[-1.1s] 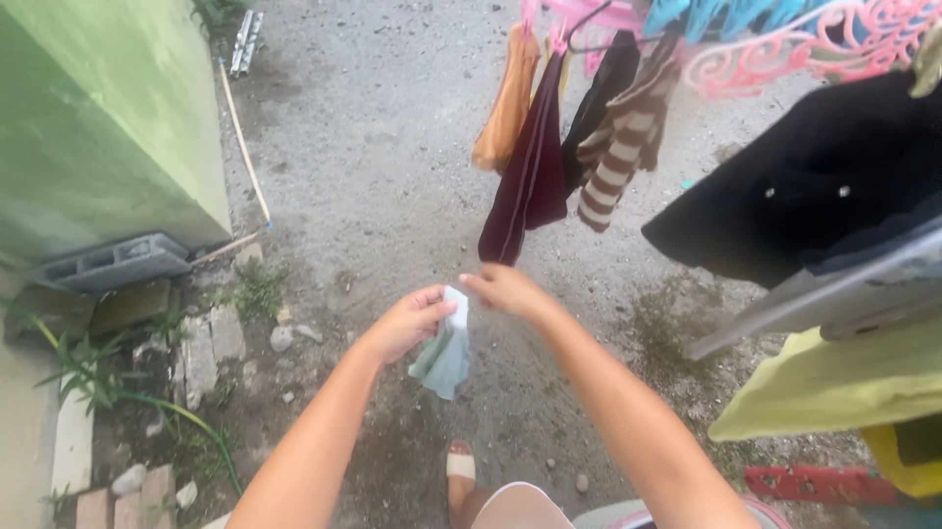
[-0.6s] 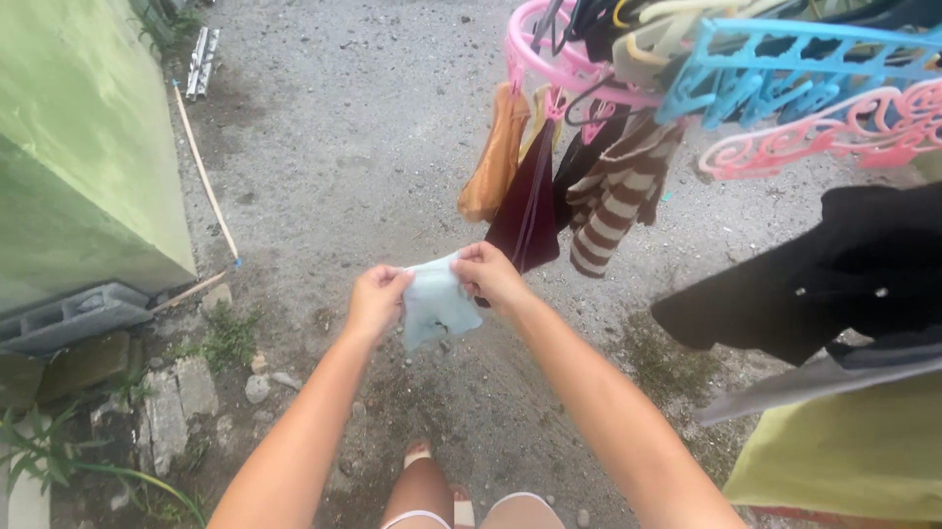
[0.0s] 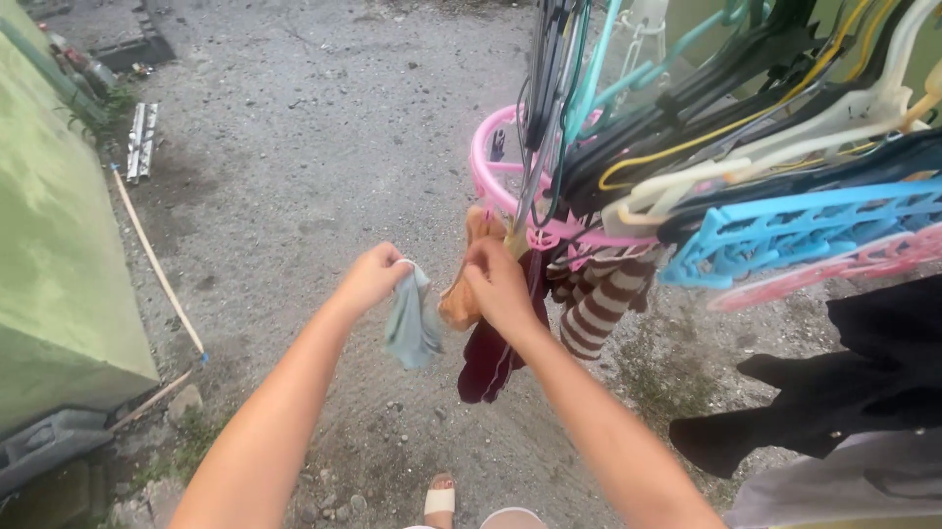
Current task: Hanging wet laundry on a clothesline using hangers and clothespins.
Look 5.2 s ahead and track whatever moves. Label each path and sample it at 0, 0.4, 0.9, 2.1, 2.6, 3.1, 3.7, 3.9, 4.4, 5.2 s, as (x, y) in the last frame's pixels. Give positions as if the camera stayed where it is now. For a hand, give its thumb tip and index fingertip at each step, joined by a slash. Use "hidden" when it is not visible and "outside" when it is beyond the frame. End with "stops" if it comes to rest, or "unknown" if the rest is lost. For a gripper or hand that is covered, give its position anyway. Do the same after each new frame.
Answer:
small pale blue-green cloth: (411, 319) (418, 256) (422, 228) (407, 202) (425, 192) (416, 206) hidden hidden hidden hidden
left hand: (411, 268)/(405, 269) (431, 214)/(421, 216) (428, 171)/(425, 181) (417, 141)/(421, 151) (426, 204)/(428, 184) (406, 228)/(403, 211) (433, 321)/(433, 322) (490, 375)/(490, 376) outside outside
right hand: (467, 273)/(467, 263) (492, 200)/(487, 180) (447, 146)/(439, 156) (430, 157)/(425, 156) (419, 176)/(433, 155) (430, 241)/(441, 218) (488, 370)/(488, 364) (528, 453)/(528, 447) outside outside

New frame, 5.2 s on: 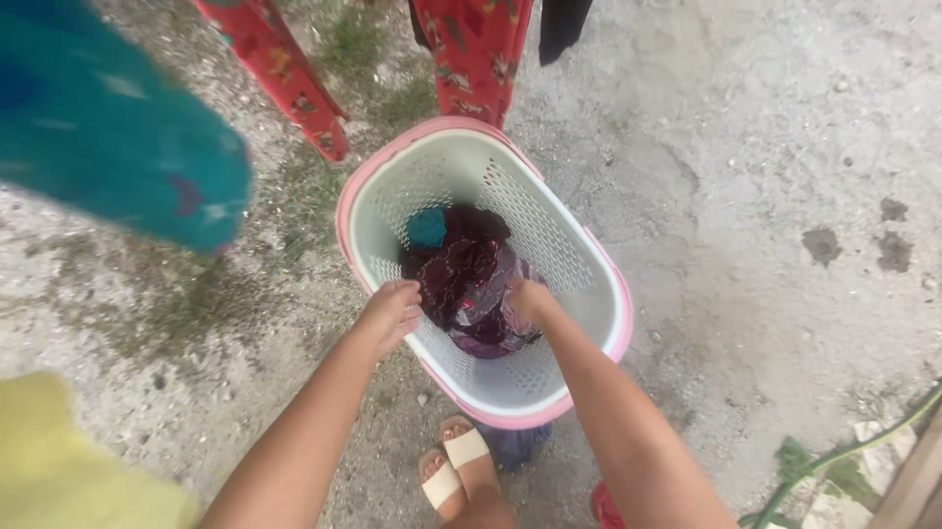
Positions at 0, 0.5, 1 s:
left hand: (418, 288)/(418, 287) (435, 220)/(426, 227) (440, 269)/(438, 265)
right hand: (506, 299)/(507, 286) (501, 238)/(503, 217) (484, 231)/(472, 224)

